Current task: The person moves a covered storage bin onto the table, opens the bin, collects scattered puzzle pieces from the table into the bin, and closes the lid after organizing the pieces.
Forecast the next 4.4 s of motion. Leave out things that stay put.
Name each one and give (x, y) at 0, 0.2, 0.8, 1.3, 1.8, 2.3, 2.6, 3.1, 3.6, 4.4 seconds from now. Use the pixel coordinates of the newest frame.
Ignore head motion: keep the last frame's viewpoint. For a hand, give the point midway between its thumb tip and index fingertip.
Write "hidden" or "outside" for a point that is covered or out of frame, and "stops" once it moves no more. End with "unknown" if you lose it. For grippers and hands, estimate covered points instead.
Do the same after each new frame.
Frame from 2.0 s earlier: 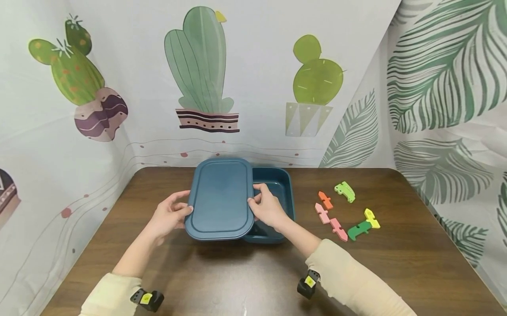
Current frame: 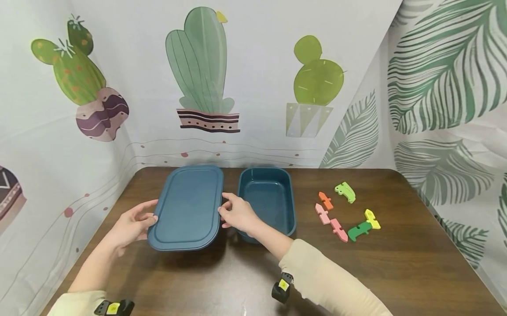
blue plastic bin lid: (188, 206) (184, 207) (178, 212) (176, 217) (178, 223) (179, 225) (180, 226) stops
left hand: (158, 210) (155, 211) (149, 215) (148, 222) (150, 229) (150, 231) (152, 232) stops
right hand: (220, 202) (217, 203) (211, 206) (208, 211) (208, 218) (206, 222) (206, 223) (207, 225) stops

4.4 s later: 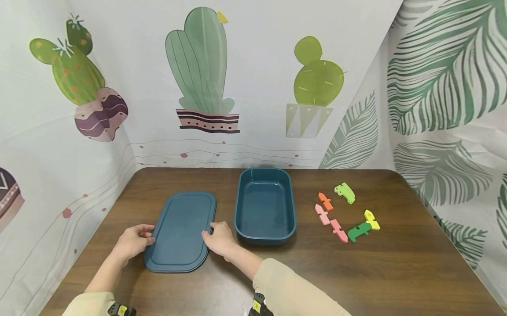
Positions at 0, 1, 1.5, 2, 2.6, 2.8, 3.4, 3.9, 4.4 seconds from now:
left hand: (153, 236) (153, 221) (159, 215) (171, 213) (186, 207) (188, 205) (206, 203) (221, 203) (230, 204)
right hand: (208, 229) (200, 230) (200, 229) (212, 226) (231, 218) (239, 214) (258, 212) (275, 204) (294, 197)

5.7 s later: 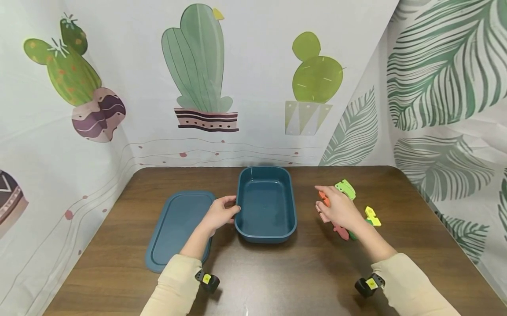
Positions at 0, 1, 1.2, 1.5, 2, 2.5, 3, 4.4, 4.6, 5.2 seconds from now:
light pink puzzle piece: (322, 214) (319, 207) (318, 207) (318, 206) (317, 207) hidden hidden hidden hidden (315, 198)
right hand: (319, 196) (321, 205) (321, 206) (320, 207) (319, 206) (318, 206) (318, 206) (317, 208) (317, 205) (318, 200)

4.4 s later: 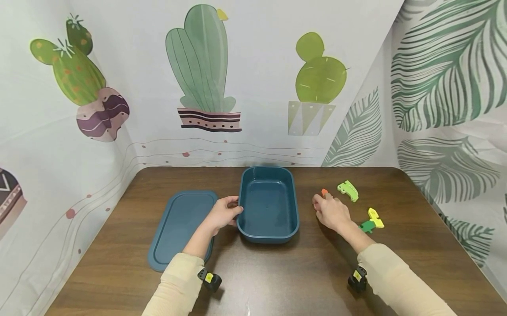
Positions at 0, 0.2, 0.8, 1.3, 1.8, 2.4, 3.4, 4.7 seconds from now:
light pink puzzle piece: hidden hidden (318, 199) (316, 194) (312, 189) (302, 188) (285, 190) (267, 202)
right hand: (319, 209) (320, 206) (321, 201) (319, 195) (314, 190) (305, 189) (288, 191) (270, 202)

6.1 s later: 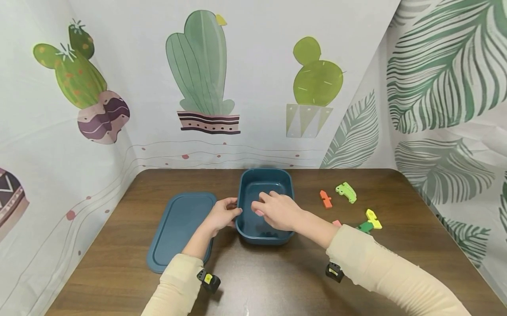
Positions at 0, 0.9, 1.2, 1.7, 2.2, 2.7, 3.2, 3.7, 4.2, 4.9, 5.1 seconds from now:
right hand: (262, 215) (260, 214) (260, 213) (262, 211) (270, 204) (282, 195) (294, 186) (304, 180) (311, 179) (316, 185) (318, 187)

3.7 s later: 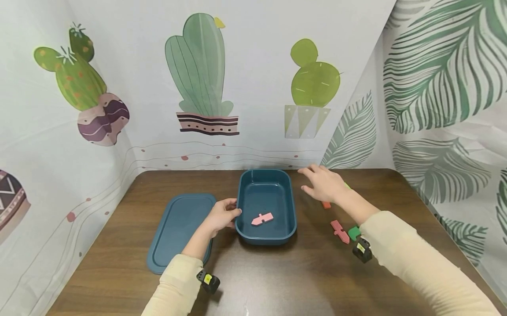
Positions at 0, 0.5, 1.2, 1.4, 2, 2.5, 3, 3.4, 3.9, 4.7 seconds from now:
orange puzzle piece: (326, 205) (326, 205) (326, 205) (326, 205) (326, 205) (319, 195) stops
right hand: (302, 180) (309, 179) (315, 185) (316, 187) (320, 192) (322, 196) stops

